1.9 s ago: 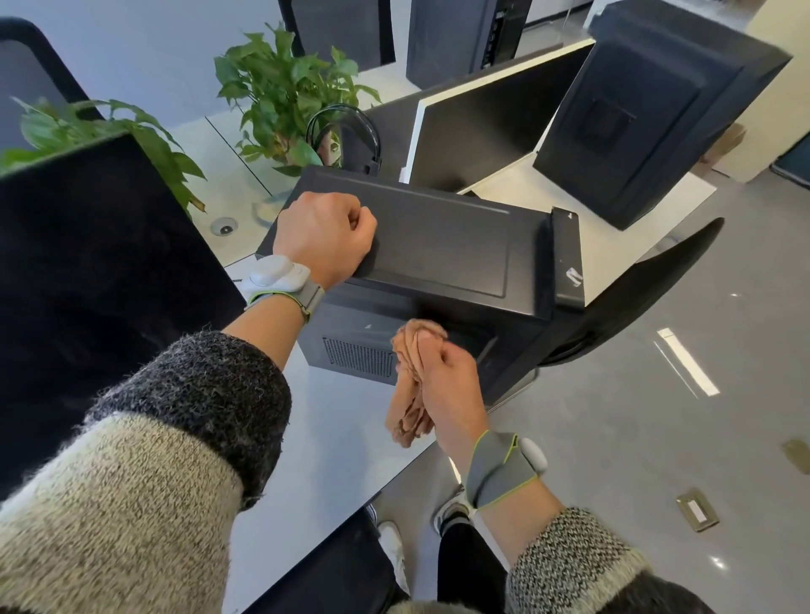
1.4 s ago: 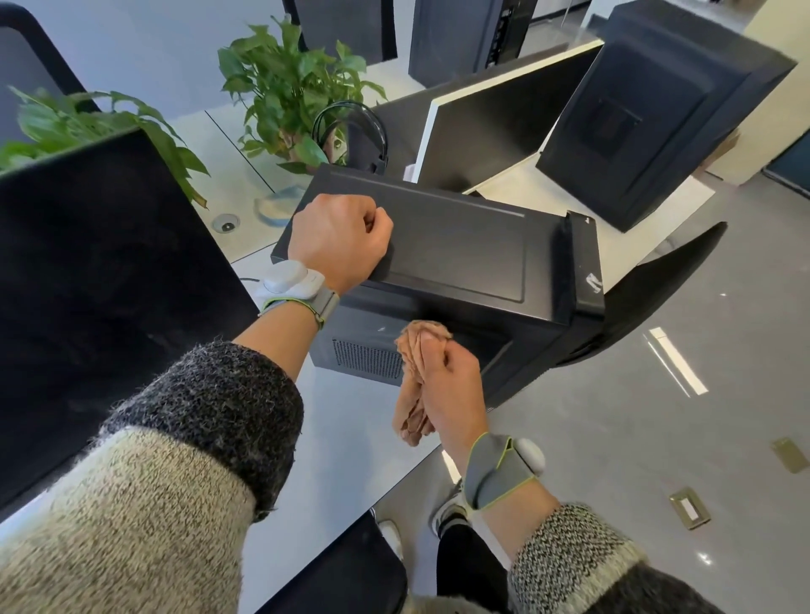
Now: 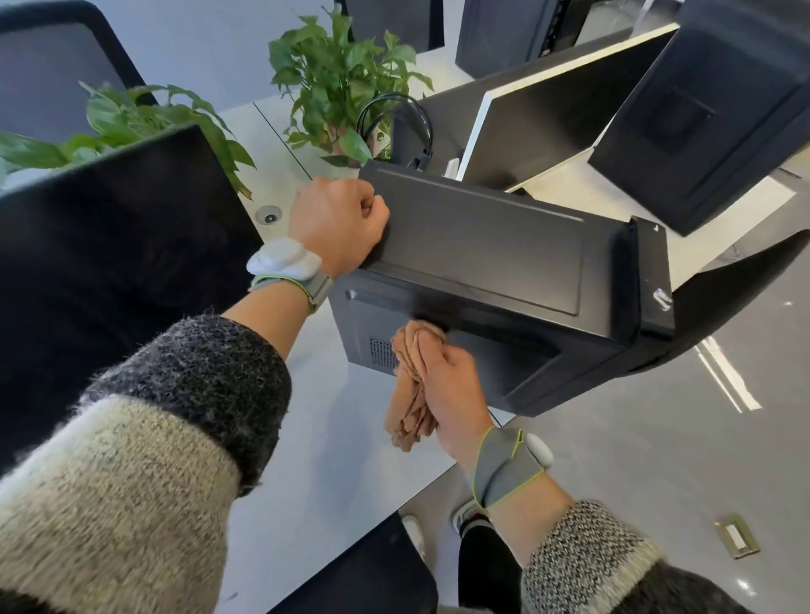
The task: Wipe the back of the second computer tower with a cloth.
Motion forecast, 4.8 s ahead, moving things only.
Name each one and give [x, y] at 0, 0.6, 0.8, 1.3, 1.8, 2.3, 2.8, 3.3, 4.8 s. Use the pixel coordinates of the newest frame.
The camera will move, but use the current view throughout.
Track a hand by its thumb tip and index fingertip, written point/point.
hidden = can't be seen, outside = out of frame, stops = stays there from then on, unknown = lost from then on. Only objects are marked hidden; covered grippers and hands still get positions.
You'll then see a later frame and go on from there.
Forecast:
tan cleaning cloth: [410, 381] [389, 384] [379, 363] [351, 364] [330, 365] [318, 359] [337, 371] [344, 378] [362, 381]
right hand: [417, 335]/[397, 358] [402, 335]/[379, 351] [394, 316]/[372, 339] [364, 320]/[345, 345] [339, 327]/[320, 344] [331, 320]/[315, 334] [346, 327]/[333, 347] [352, 338]/[334, 353] [368, 342]/[349, 352]

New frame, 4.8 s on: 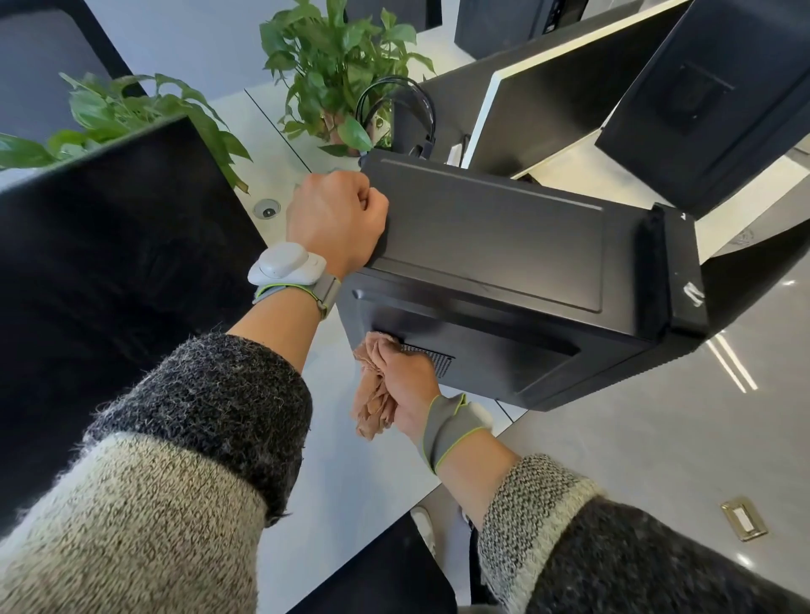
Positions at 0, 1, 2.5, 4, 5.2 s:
tan cleaning cloth: [372, 385] [378, 380] [382, 378] [404, 381] [433, 395]
left hand: [365, 194]/[345, 217] [364, 193]/[345, 217] [363, 191]/[347, 219] [362, 192]/[347, 221] [445, 211]/[421, 241]
right hand: [377, 344]/[358, 355] [390, 331]/[367, 348] [400, 330]/[375, 350] [424, 341]/[397, 353] [451, 355]/[427, 366]

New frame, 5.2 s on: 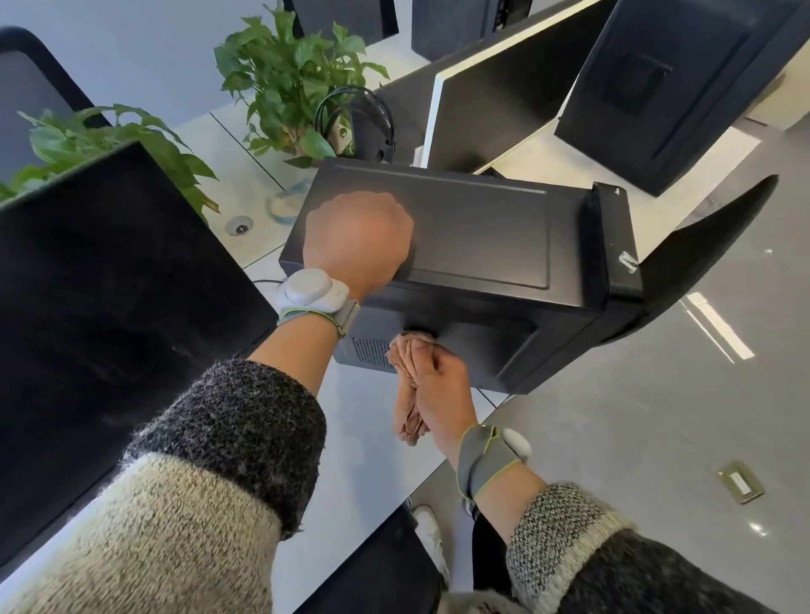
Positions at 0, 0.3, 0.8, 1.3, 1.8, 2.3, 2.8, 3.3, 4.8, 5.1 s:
tan cleaning cloth: [408, 386] [409, 382] [417, 390] [426, 396] [419, 387] [434, 388] [446, 404] [454, 396] [481, 403] [483, 394]
left hand: [394, 207]/[374, 238] [396, 206]/[376, 237] [393, 206]/[373, 238] [392, 204]/[374, 239] [391, 207]/[369, 239] [392, 203]/[371, 237] [390, 206]/[369, 240] [393, 207]/[373, 240] [497, 227]/[473, 254] [497, 227]/[470, 252]
right hand: [421, 345]/[399, 359] [426, 341]/[404, 354] [431, 349]/[409, 367] [432, 355]/[412, 373] [433, 341]/[409, 357] [446, 349]/[424, 363] [450, 357]/[432, 377] [464, 352]/[442, 371] [494, 356]/[472, 375] [497, 355]/[477, 364]

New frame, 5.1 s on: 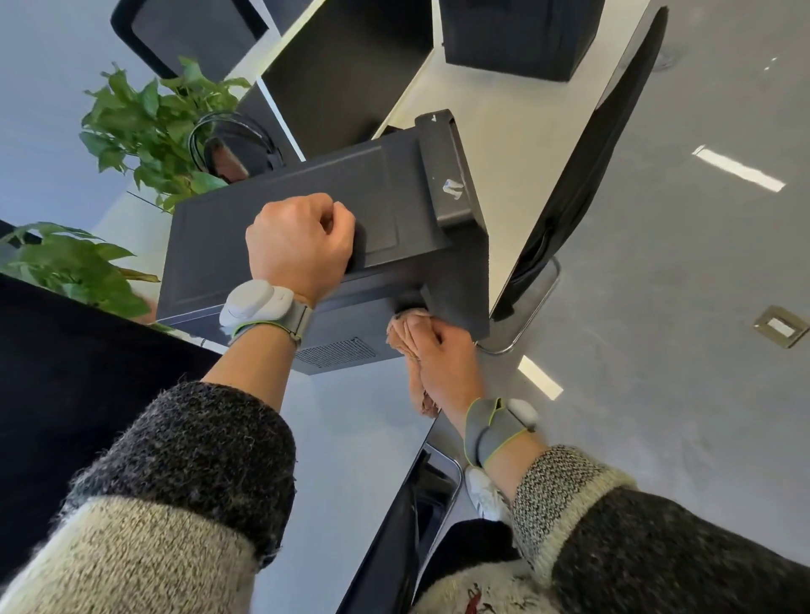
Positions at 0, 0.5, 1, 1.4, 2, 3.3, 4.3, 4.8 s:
tan cleaning cloth: [414, 361] [449, 366] [459, 360] [455, 361] [454, 342] [460, 372] [457, 376] [455, 381]
right hand: [415, 319]/[399, 335] [439, 314]/[432, 349] [445, 315]/[438, 341] [444, 321]/[432, 341] [455, 303]/[441, 322] [453, 341]/[440, 353] [454, 346]/[439, 357] [444, 348]/[440, 367]

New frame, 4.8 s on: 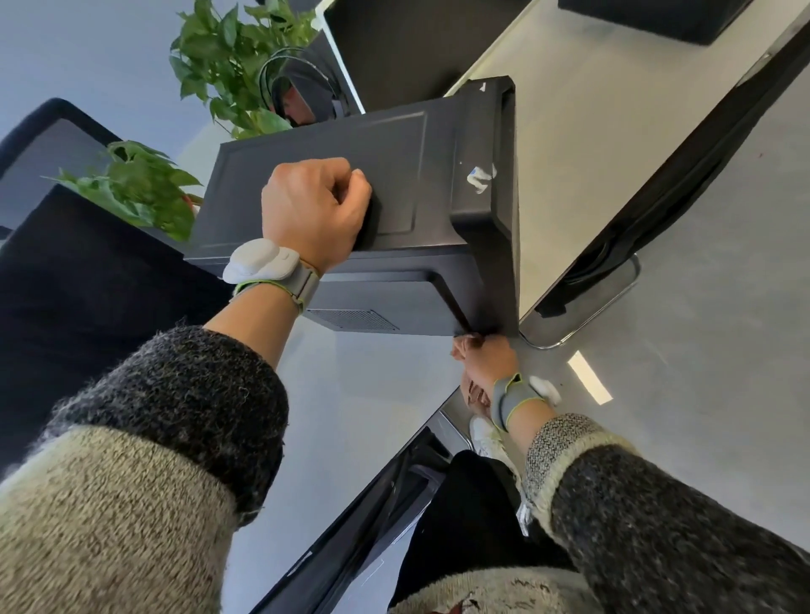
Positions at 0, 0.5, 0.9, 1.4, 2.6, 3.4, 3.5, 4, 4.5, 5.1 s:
tan cleaning cloth: [468, 375] [456, 376] [444, 362] [432, 362] [431, 372] [422, 369] [435, 373] [429, 371] [414, 368] [377, 350]
right hand: [465, 339]/[456, 357] [464, 345]/[448, 349] [448, 325]/[432, 331] [432, 321]/[426, 332] [441, 341]/[424, 351] [429, 341]/[422, 349] [447, 343]/[430, 355] [437, 343]/[427, 349] [426, 336]/[414, 346] [392, 320]/[384, 326]

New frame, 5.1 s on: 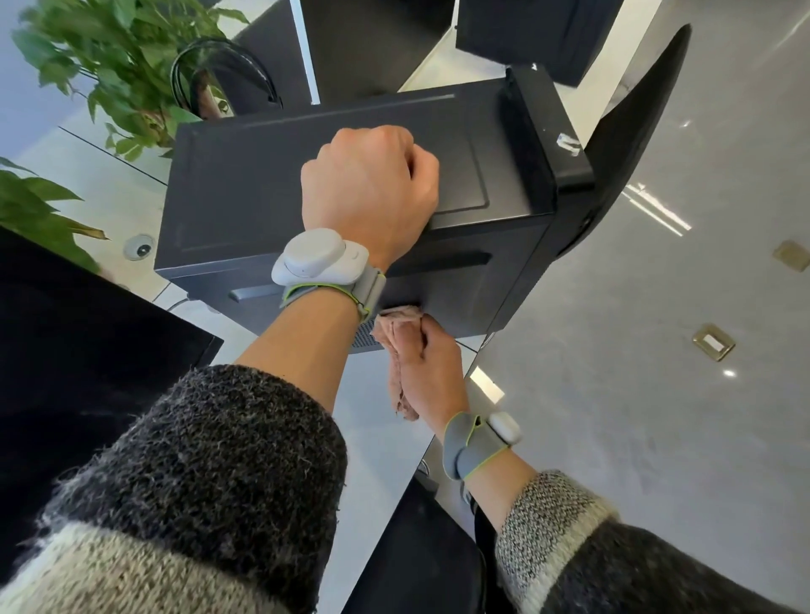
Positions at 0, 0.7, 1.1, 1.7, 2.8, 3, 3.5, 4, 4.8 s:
tan cleaning cloth: [396, 361] [408, 382] [458, 371] [390, 386] [341, 385] [339, 392] [294, 395] [303, 396] [352, 388]
left hand: [408, 147]/[389, 185] [408, 147]/[388, 184] [404, 143]/[386, 182] [405, 145]/[382, 182] [247, 189]/[224, 224] [246, 188]/[224, 224] [248, 184]/[235, 224] stops
right hand: [409, 324]/[398, 333] [413, 344]/[401, 358] [472, 344]/[454, 350] [394, 346]/[379, 363] [343, 345]/[331, 364] [324, 354]/[318, 375] [290, 362]/[279, 375] [296, 367]/[288, 381] [368, 359]/[349, 372]

